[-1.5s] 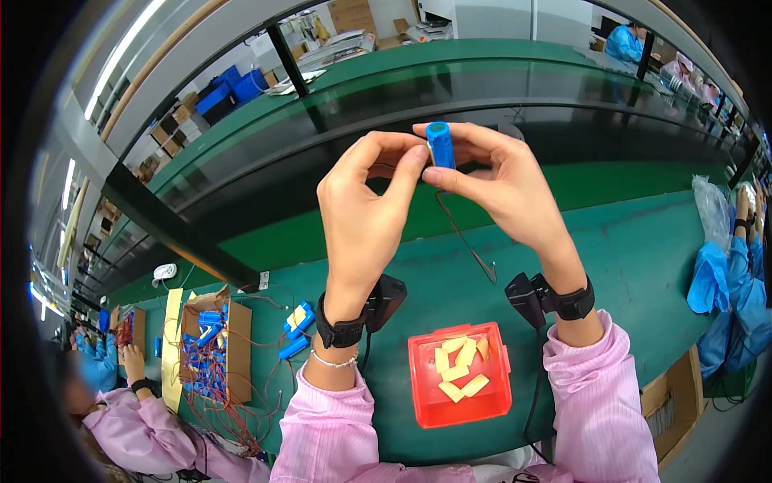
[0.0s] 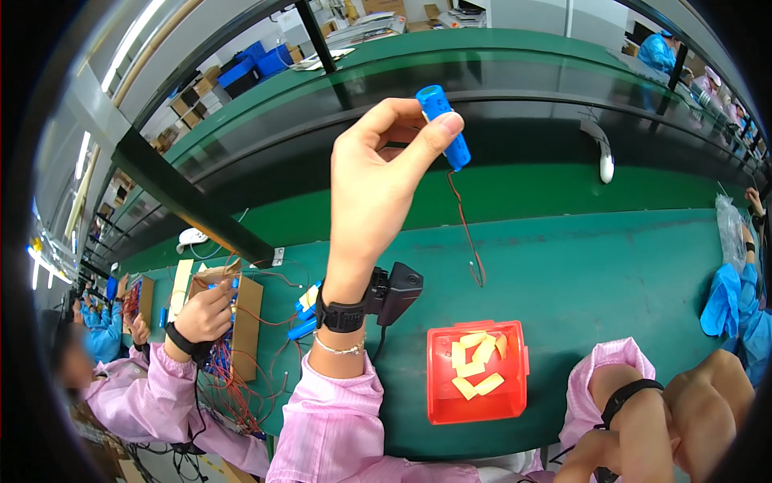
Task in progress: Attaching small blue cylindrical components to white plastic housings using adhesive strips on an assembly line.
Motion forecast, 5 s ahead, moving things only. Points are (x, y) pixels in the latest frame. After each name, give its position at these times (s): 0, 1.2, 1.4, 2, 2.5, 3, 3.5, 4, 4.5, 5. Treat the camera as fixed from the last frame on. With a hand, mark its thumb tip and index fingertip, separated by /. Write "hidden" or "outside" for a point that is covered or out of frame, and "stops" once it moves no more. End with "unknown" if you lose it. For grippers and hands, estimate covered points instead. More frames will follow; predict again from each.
blue cylindrical battery with wires: (443, 126) (460, 133) (482, 144) (495, 143) (484, 146) (485, 151) (557, 100) (587, 97) (579, 94) (551, 100)
white plastic housing: (193, 237) (193, 237) (193, 237) (193, 237) (193, 237) (193, 237) (193, 237) (193, 237) (193, 237) (314, 207)
yellow adhesive backing paper: hidden (448, 119) (473, 132) (483, 144) (473, 145) (475, 148) (491, 274) hidden hidden hidden
left hand: (457, 120)/(447, 115) (471, 128)/(442, 108) (495, 144)/(462, 125) (476, 138)/(474, 133) (468, 138)/(462, 135) (464, 134)/(470, 141) (485, 260)/(487, 258) (492, 293)/(495, 293) (281, 189)/(276, 177) (332, 195)/(320, 191)
right hand: outside (640, 218)/(603, 177) (530, 156)/(500, 127) (501, 144)/(482, 120) (486, 149)/(475, 118) (496, 162)/(478, 147) (569, 109)/(546, 97) (599, 106)/(577, 91) (593, 105)/(568, 89) (568, 114)/(543, 96)

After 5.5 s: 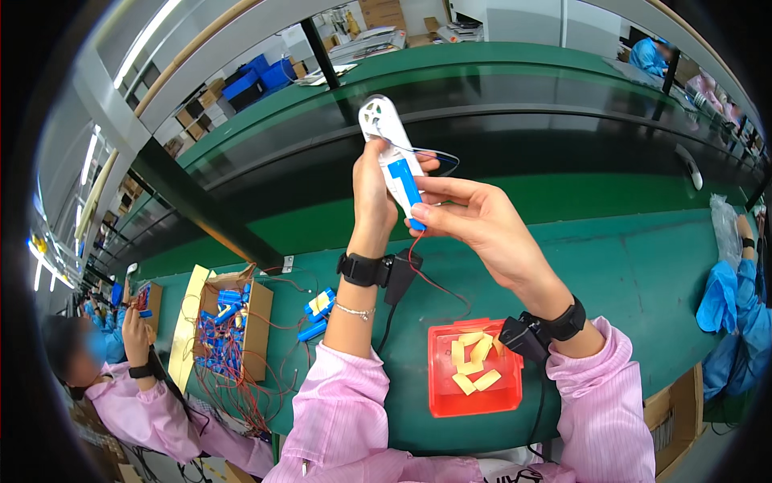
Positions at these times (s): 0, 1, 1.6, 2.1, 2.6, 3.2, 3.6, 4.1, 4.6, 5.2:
blue cylindrical battery with wires: (408, 194) (432, 170) (447, 165) (459, 168) (477, 168) (411, 185) (428, 191) (428, 191) (428, 191) hidden
blue cylindrical battery with wires: (323, 308) (323, 308) (323, 308) (323, 308) (323, 308) (323, 308) (323, 308) (329, 313) (374, 196) (502, 155)
white plastic housing: (393, 157) (431, 156) (435, 143) (439, 140) (452, 153) (409, 181) (616, 173) stops
left hand: (380, 139)/(408, 139) (386, 135)/(438, 127) (385, 137)/(438, 107) unknown
right hand: (419, 210)/(408, 182) (442, 183)/(446, 166) (451, 191)/(457, 154) (458, 188)/(458, 146) (483, 183)/(473, 152) (533, 143)/(532, 119) (557, 135)/(543, 112) (546, 131)/(530, 112) (510, 151)/(501, 135) (498, 169)/(485, 123)

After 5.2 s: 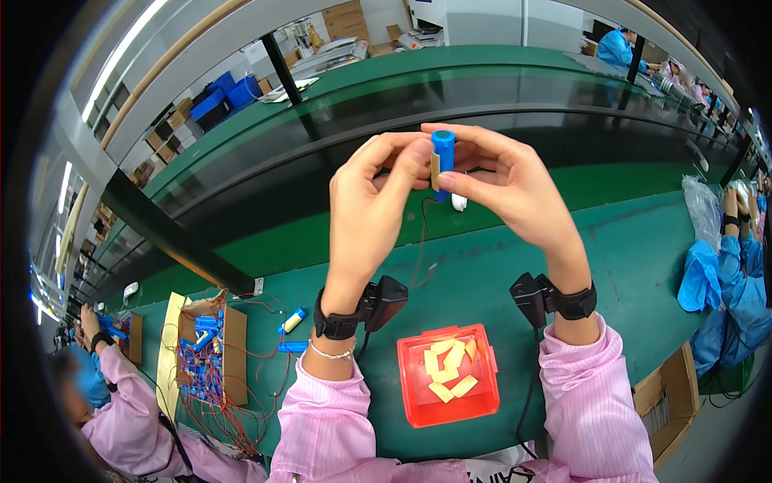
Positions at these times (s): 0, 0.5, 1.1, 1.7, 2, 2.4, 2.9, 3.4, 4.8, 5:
blue cylindrical battery with wires: (442, 164) (436, 172) (437, 170) (452, 182) (459, 187) (470, 177) (469, 167) (447, 167) (445, 158) (441, 160)
left hand: (428, 150)/(428, 143) (421, 165)/(417, 157) (411, 170)/(409, 165) (489, 241)/(502, 219) (426, 235)/(420, 224) (508, 292)/(514, 265) (401, 155)/(395, 159) (422, 161)/(423, 156) (421, 163)/(420, 154) (419, 162)/(414, 156)
right hand: (446, 177)/(431, 131) (440, 183)/(437, 156) (434, 186)/(431, 158) (445, 236)/(448, 219) (453, 193)/(449, 183) (468, 184)/(472, 175) (463, 175)/(461, 145) (443, 183)/(443, 150) (443, 176)/(445, 141) (441, 177)/(441, 141)

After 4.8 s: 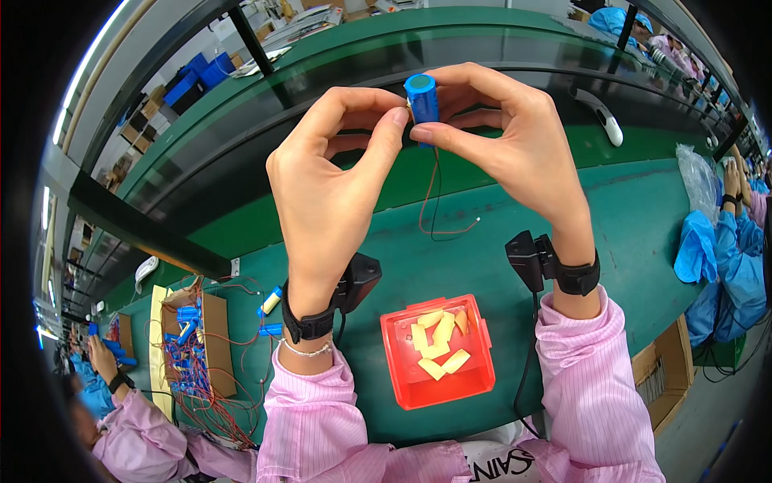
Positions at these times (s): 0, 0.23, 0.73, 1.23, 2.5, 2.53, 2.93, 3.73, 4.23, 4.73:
blue cylindrical battery with wires: (423, 104) (418, 107) (416, 112) (416, 107) (417, 108) (414, 108) (417, 120) (427, 105) (486, 60) (489, 59)
yellow adhesive backing paper: (409, 110) (407, 113) (403, 119) (403, 116) hidden hidden (400, 124) (412, 121) (418, 181) (451, 325)
left hand: (396, 115)/(395, 106) (394, 114)/(388, 108) (393, 117)/(386, 112) (393, 114)/(389, 109) (394, 114)/(389, 110) (393, 115)/(388, 111) (387, 116)/(383, 116) (378, 104)/(394, 108) (399, 157)/(401, 160) (451, 312)/(428, 297)
right hand: (423, 129)/(424, 89) (421, 131)/(420, 89) (420, 136)/(414, 91) (419, 130)/(416, 84) (419, 137)/(410, 86) (418, 138)/(410, 87) (420, 137)/(408, 96) (464, 130)/(429, 114) (524, 82)/(479, 75) (524, 80)/(474, 71)

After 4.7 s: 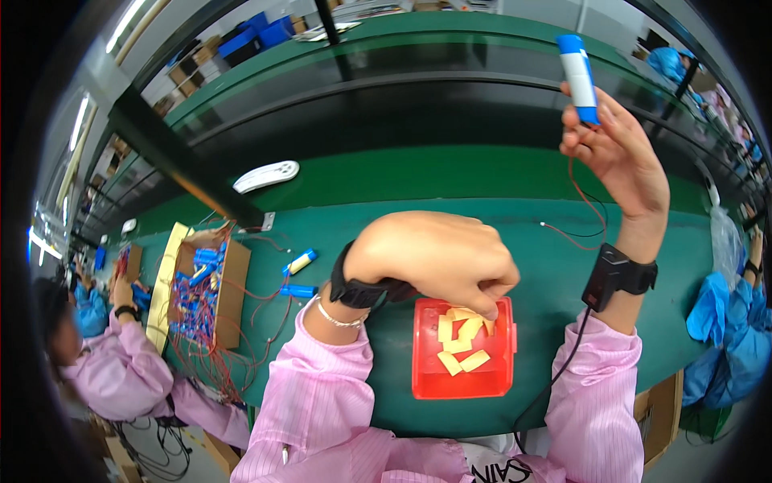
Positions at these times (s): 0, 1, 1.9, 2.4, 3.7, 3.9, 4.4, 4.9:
blue cylindrical battery with wires: (579, 80) (572, 74) (438, 115) (480, 89) (417, 143) (417, 142) (410, 144) (408, 145)
white plastic housing: (267, 176) (306, 168) (419, 151) (457, 123) (403, 122) (406, 121) (397, 124) (401, 126)
left hand: (492, 308)/(472, 290) (295, 169)/(293, 158) (379, 79)/(403, 90) (385, 81)/(417, 84) (357, 83)/(417, 79) (360, 86)/(417, 84) (354, 87)/(408, 82) (342, 96)/(404, 87)
right hand: (607, 107)/(561, 87) (594, 97)/(564, 83) (453, 136)/(432, 135) (494, 111)/(467, 106) (443, 173)/(444, 149) (440, 172)/(442, 153) (436, 169)/(437, 149) (436, 177)/(433, 149)

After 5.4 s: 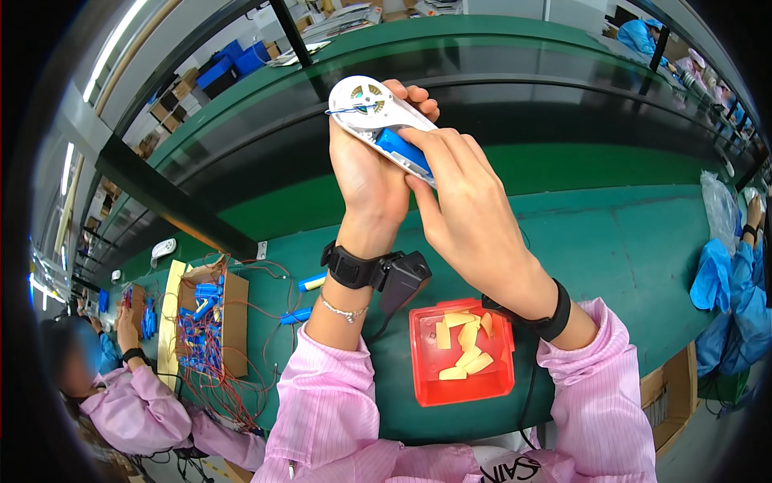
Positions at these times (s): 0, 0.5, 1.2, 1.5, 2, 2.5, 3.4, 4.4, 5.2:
blue cylindrical battery with wires: (404, 151) (406, 149) (476, 100) (392, 87) (357, 152) (373, 161) hidden hidden hidden
blue cylindrical battery with wires: (314, 283) (314, 283) hidden hidden hidden (321, 267) (483, 105) (474, 109) (457, 110)
white plastic housing: (388, 128) (384, 126) (467, 86) (385, 87) (350, 154) (365, 164) (365, 164) (365, 164) hidden
left hand: (351, 99)/(394, 93) (348, 100)/(403, 92) (390, 89)/(395, 75) (343, 97)/(361, 102) (364, 165)/(347, 174) (317, 276)/(307, 258) (462, 103)/(458, 90) (451, 108)/(448, 98) (436, 102)/(442, 104)
right hand: (430, 182)/(416, 134) (418, 172)/(409, 131) (488, 121)/(470, 92) (484, 112)/(469, 82) (502, 99)/(488, 83) (512, 95)/(497, 78) (487, 113)/(473, 92) (478, 119)/(468, 89) (479, 130)/(463, 103)

